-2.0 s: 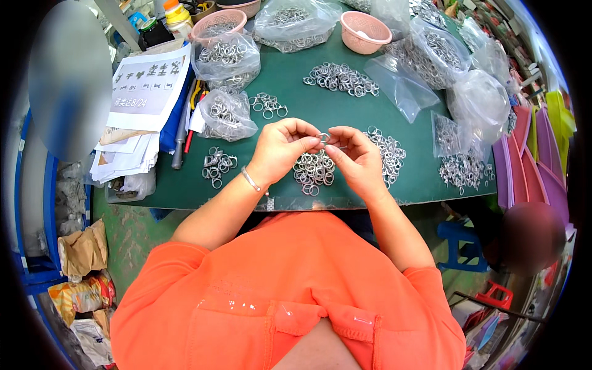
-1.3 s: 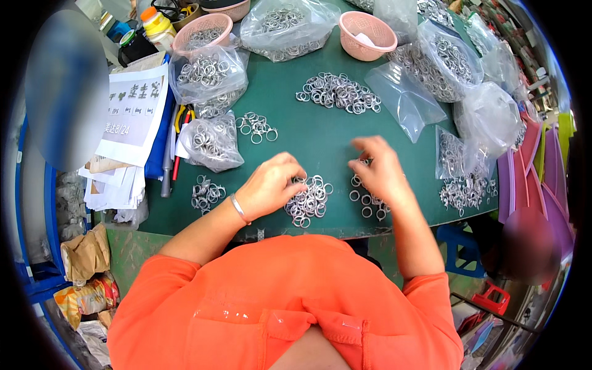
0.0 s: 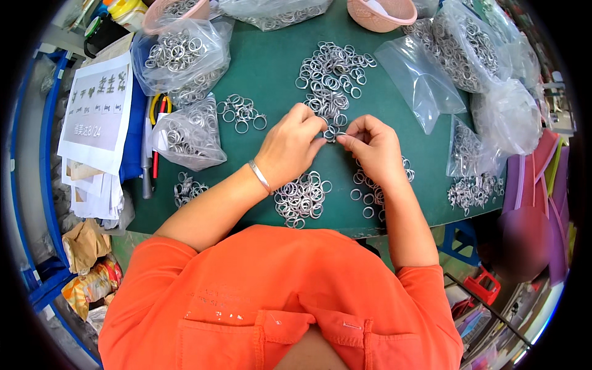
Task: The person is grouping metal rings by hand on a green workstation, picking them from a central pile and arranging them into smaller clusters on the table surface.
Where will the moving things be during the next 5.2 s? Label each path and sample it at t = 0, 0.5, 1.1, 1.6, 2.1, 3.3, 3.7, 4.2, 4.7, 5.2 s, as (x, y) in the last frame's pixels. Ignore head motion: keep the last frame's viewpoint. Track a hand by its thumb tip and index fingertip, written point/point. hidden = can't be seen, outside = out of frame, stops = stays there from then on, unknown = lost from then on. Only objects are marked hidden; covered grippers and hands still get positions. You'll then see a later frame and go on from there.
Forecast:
silver metal ring: (340, 135) (363, 146) (369, 158) hidden hidden hidden hidden hidden hidden hidden
silver metal ring: (328, 134) (329, 139) (335, 148) hidden hidden hidden hidden hidden hidden hidden
silver metal ring: hidden hidden hidden (322, 135) (313, 128) (315, 128) (319, 130) (325, 140) (304, 117) hidden
silver metal ring: hidden hidden hidden hidden (340, 132) (376, 148) hidden hidden hidden hidden
silver metal ring: hidden hidden hidden hidden hidden (339, 124) (338, 122) (341, 146) (314, 176) hidden
left hand: (320, 141)/(323, 128) (323, 146)/(324, 137) (329, 151)/(330, 137) (320, 142)/(324, 127) (305, 132)/(305, 124) (309, 138)/(307, 129) (310, 132)/(312, 125) (319, 147)/(318, 122) (298, 124)/(301, 113) (309, 131)/(316, 120)
right hand: (340, 140)/(345, 131) (361, 143)/(352, 139) (374, 164)/(374, 155) (383, 165)/(377, 157) (343, 138)/(348, 133) (374, 147)/(370, 142) (344, 124)/(345, 118) (340, 141)/(335, 134) (323, 173)/(318, 166) (327, 135)/(328, 124)

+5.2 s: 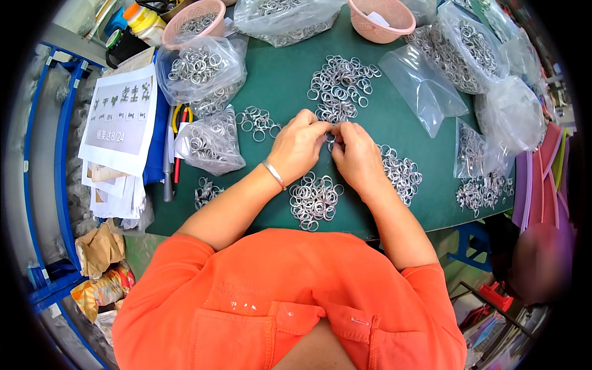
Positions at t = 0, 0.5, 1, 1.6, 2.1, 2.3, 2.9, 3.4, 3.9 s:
silver metal ring: (332, 143) (334, 151) (344, 162) (391, 172) hidden hidden hidden hidden hidden
silver metal ring: (328, 136) (326, 143) (335, 153) (319, 164) (312, 177) (315, 194) hidden hidden hidden
silver metal ring: hidden hidden (318, 130) (318, 130) (324, 145) (332, 157) (385, 157) hidden hidden
left hand: (320, 139)/(327, 129) (324, 143)/(323, 135) (331, 155)/(330, 141) (317, 171)/(315, 146) (312, 183)/(308, 169) (313, 195)/(307, 187) (333, 127)/(340, 109) (324, 130)/(325, 119) (337, 117)/(336, 104)
right hand: (338, 142)/(338, 133) (336, 155)/(340, 142) (344, 161)/(343, 153) (398, 171)/(391, 163) (333, 150)/(322, 138) (339, 156)/(338, 144) (388, 162)/(385, 153) (372, 111)/(368, 104) (368, 114)/(369, 111)

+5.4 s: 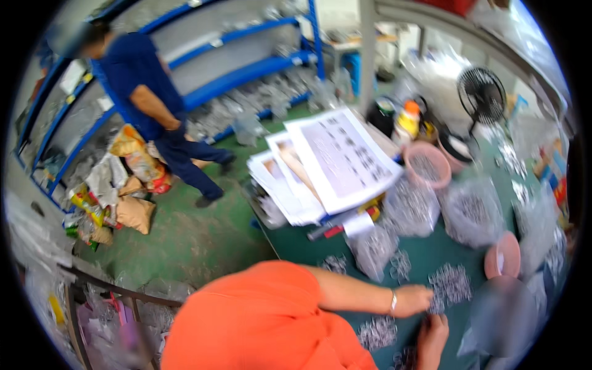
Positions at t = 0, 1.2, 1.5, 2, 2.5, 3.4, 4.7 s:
silver metal ring: hidden (412, 321) (412, 322) (383, 331) hidden hidden hidden
silver metal ring: hidden (417, 327) (413, 330) (433, 339) hidden hidden hidden
silver metal ring: hidden hidden hidden hidden (416, 301) (427, 314) hidden
left hand: (417, 312)/(417, 310) (406, 324)/(415, 311) (406, 326)/(415, 315) (382, 327)/(387, 327) (409, 305)/(420, 299) (422, 316)/(427, 311) (410, 310)/(418, 308)
right hand: (426, 324)/(428, 321) (415, 329)/(420, 323) (412, 329)/(416, 323) (432, 347)/(434, 337) (434, 318)/(434, 312) (422, 319)/(422, 315) (413, 332)/(419, 328)

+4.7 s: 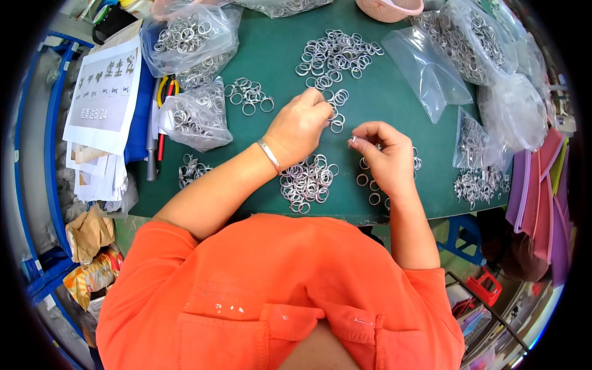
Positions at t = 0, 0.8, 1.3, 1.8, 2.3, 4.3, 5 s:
silver metal ring: (353, 140) (399, 149) hidden hidden hidden hidden hidden
silver metal ring: (331, 116) (317, 115) (309, 119) (323, 111) (311, 121) (306, 133) (319, 138)
silver metal ring: hidden hidden (338, 131) (334, 162) hidden hidden hidden
silver metal ring: hidden hidden hidden hidden (335, 140) (323, 145) (344, 135)
left hand: (323, 122)/(328, 115) (310, 113)/(314, 108) (308, 123)/(312, 113) (319, 117)/(318, 113) (307, 125)/(311, 111) (308, 132)/(305, 125) (312, 137)/(315, 131)
right hand: (352, 143)/(354, 134) (407, 151)/(403, 147) (335, 134)/(340, 128) (333, 164)/(331, 153) (335, 137)/(331, 129) (326, 155)/(333, 145) (350, 138)/(351, 131)

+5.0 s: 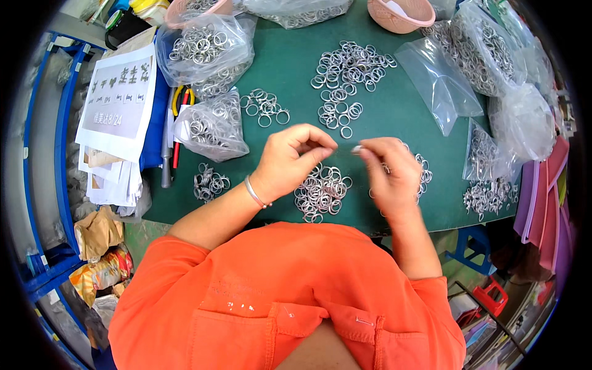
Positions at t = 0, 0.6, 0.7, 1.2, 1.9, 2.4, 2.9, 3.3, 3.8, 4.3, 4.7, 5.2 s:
silver metal ring: (346, 132) (348, 132) (348, 135) (365, 156) (389, 155) hidden hidden hidden hidden hidden hidden hidden
silver metal ring: hidden (330, 121) (327, 119) (325, 130) (316, 125) (327, 133) (346, 131) (344, 133) hidden hidden hidden hidden
silver metal ring: hidden hidden hidden hidden (345, 118) (343, 121) (359, 128) (390, 142) hidden hidden hidden hidden
silver metal ring: hidden hidden hidden hidden hidden hidden hidden hidden (368, 144) (388, 142) hidden hidden
silver metal ring: hidden hidden hidden hidden hidden hidden hidden hidden (337, 107) (338, 108) (328, 123) (335, 124)
silver metal ring: hidden hidden hidden hidden hidden hidden hidden hidden hidden (354, 105) (353, 104) (345, 122)
left hand: (325, 150)/(329, 144) (328, 127)/(330, 117) (323, 125)/(326, 118) (322, 133)/(322, 130) (316, 135)/(321, 124) (327, 131)/(327, 125) (339, 125)/(344, 114) (341, 132)/(341, 123) (336, 121)/(339, 108) (332, 112)/(331, 109) (326, 122)/(329, 117) (331, 125)/(333, 117)
right hand: (363, 151)/(364, 145) (350, 137)/(350, 127) (349, 139)/(353, 125) (370, 159)/(377, 145) (397, 159)/(387, 150) (345, 122)/(346, 113) (360, 133)/(358, 125) (401, 149)/(394, 141) (373, 143)/(368, 136) (393, 137)/(389, 131) (354, 112)/(353, 104) (348, 124)/(344, 117)

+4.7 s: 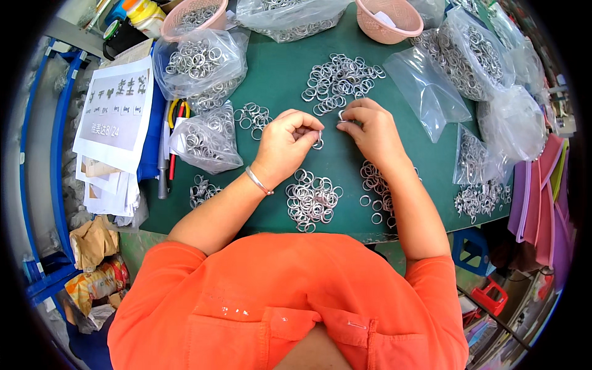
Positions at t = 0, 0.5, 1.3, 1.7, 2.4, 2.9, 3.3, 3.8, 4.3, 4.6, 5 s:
silver metal ring: (319, 135) (326, 136) (328, 140) (336, 155) hidden hidden hidden hidden hidden hidden hidden
silver metal ring: (343, 116) (335, 133) (335, 140) (345, 152) hidden hidden hidden hidden hidden hidden hidden
silver metal ring: hidden hidden (332, 124) (332, 124) (331, 126) (337, 146) (337, 160) hidden hidden hidden hidden
silver metal ring: hidden (347, 118) (347, 118) (347, 118) (348, 117) (351, 146) (341, 160) (373, 159) hidden hidden hidden
left hand: (317, 133)/(319, 129) (321, 136)/(324, 129) (325, 143)/(323, 131) (334, 161)/(335, 143) (328, 132)/(327, 128) (330, 141)/(334, 138) (333, 152)/(337, 153) (311, 147)/(315, 129) (309, 144)/(314, 133) (308, 140)/(307, 131) (321, 152)/(320, 131)
right hand: (344, 124)/(342, 116) (338, 135)/(334, 129) (340, 142)/(340, 134) (349, 158)/(352, 152) (353, 118)/(352, 112) (347, 144)/(341, 137) (346, 156)/(340, 148) (377, 156)/(373, 150) (325, 146)/(329, 138) (324, 145)/(326, 137) (331, 150)/(332, 139)

